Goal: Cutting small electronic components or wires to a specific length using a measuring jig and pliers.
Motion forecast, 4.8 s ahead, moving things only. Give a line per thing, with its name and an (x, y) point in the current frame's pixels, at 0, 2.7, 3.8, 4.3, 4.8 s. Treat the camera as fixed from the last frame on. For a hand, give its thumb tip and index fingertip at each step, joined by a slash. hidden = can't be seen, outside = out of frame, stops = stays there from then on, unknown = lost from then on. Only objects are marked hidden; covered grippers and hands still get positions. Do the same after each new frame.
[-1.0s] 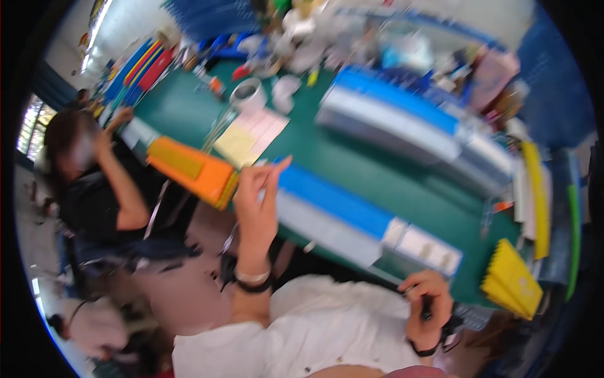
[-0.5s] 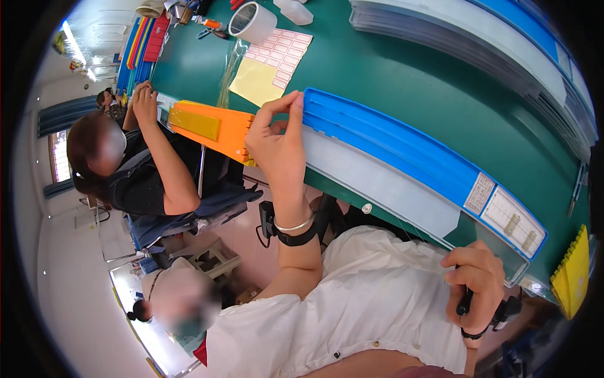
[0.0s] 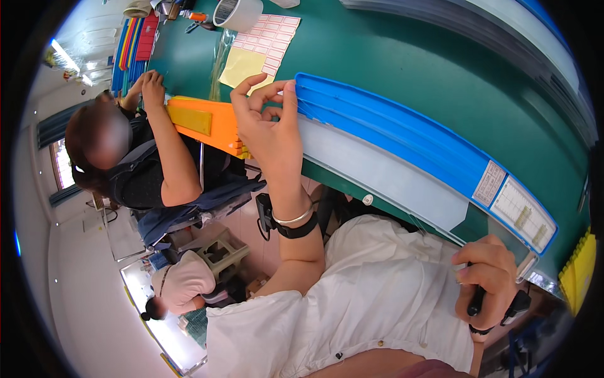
left hand: (293, 83)/(266, 76) (294, 83)/(273, 92) (289, 84)/(281, 77) (293, 83)/(273, 76) (292, 84)/(274, 85)

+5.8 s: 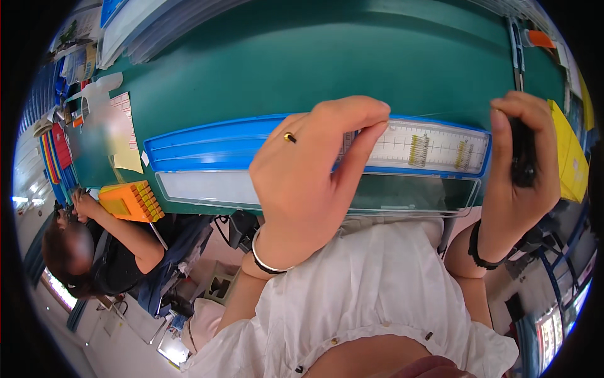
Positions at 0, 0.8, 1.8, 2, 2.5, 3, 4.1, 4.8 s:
black-handled pliers: (522, 153) (491, 164) (481, 154) (482, 156) (481, 159) (482, 160) (510, 158) (488, 199)
thin fishing line with hooks: (439, 115) (420, 101) (420, 113) (421, 114) (420, 113) (422, 113) (421, 110) (441, 140)
left hand: (368, 126)/(370, 107) (390, 139)/(374, 127) (403, 228)/(403, 143) (403, 226)/(403, 144) (405, 225)/(404, 142) (406, 223)/(407, 144) (401, 160)/(381, 105) (416, 133)/(421, 129)
right hand: (493, 111)/(505, 100) (468, 179)/(519, 152) (483, 145)/(510, 152) (482, 150)/(510, 157) (486, 148)/(512, 158) (492, 146)/(514, 158) (520, 154)/(536, 157) (504, 203)/(516, 190)

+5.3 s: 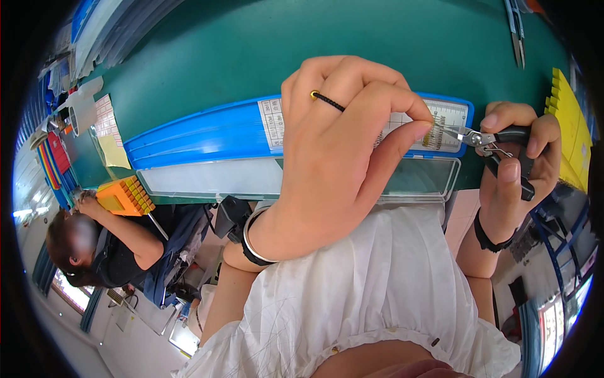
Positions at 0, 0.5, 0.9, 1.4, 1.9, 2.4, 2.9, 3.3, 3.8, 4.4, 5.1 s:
black-handled pliers: (497, 151) (505, 144) (505, 138) (502, 137) (499, 136) (501, 137) (505, 136) (506, 140) (503, 140) stops
left hand: (403, 120)/(410, 114) (408, 213)/(420, 116) (386, 204)/(423, 121) (383, 199)/(423, 122) (387, 198)/(417, 121) unknown
right hand: (511, 164)/(530, 142) (504, 148)/(534, 145) (506, 139)/(532, 136) (508, 128)/(532, 138) (503, 129)/(529, 139) (507, 127)/(530, 136) (508, 124)/(531, 135) (510, 132)/(536, 140) stops

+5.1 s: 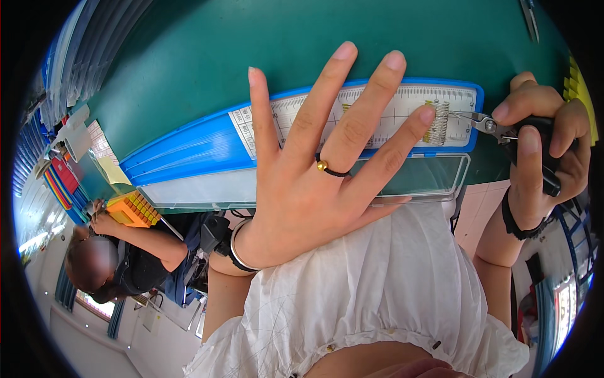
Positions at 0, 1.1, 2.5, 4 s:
left hand: (382, 188)/(415, 122) (383, 189)/(410, 116) (392, 189)/(412, 112) (327, 174)/(293, 124)

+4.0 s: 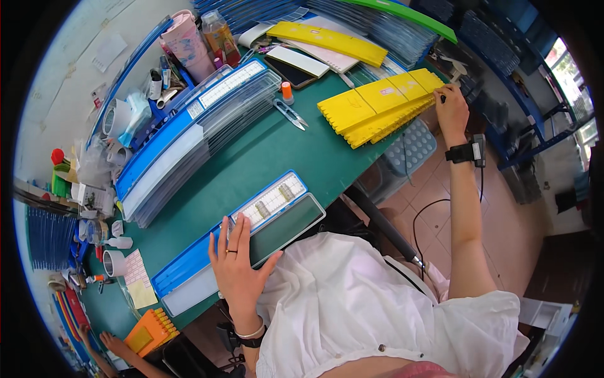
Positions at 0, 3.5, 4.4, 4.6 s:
black-handled pliers: (443, 97) (251, 247) (245, 244) (247, 243)
long blue case with ruler and clear lid: (234, 248) (244, 270) stops
left hand: (278, 253)/(246, 221) (158, 291)/(148, 292) stops
right hand: (437, 93)/(439, 91) (246, 263)/(247, 258) (241, 260)/(242, 254) (245, 261)/(242, 253)

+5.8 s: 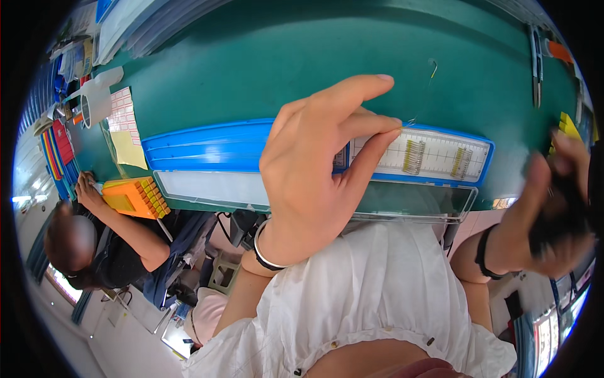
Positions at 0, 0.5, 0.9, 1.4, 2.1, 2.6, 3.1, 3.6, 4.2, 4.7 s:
black-handled pliers: (559, 208) (489, 168) (483, 167) (486, 167) (483, 168) (510, 182) (524, 180) stops
thin fishing line with hooks: (422, 102) (424, 105) (425, 105) (424, 110) (426, 111) (422, 104) (466, 159) stops
left hand: (377, 124)/(372, 78) (390, 133)/(393, 82) (394, 165)/(408, 117) (396, 226)/(394, 152) (397, 212)/(396, 151) (411, 130)/(404, 107) (440, 157)/(450, 151) (440, 153)/(447, 148) (444, 157)/(449, 149) (446, 155)/(447, 149)
right hand: (530, 137)/(563, 125) (470, 185)/(521, 157) (472, 183)/(510, 161) (496, 155)/(515, 166) (493, 157)/(514, 171) (512, 179)/(534, 183) (533, 182)/(547, 174) (529, 183)/(544, 175) (526, 184)/(538, 169) (532, 186)/(541, 168)

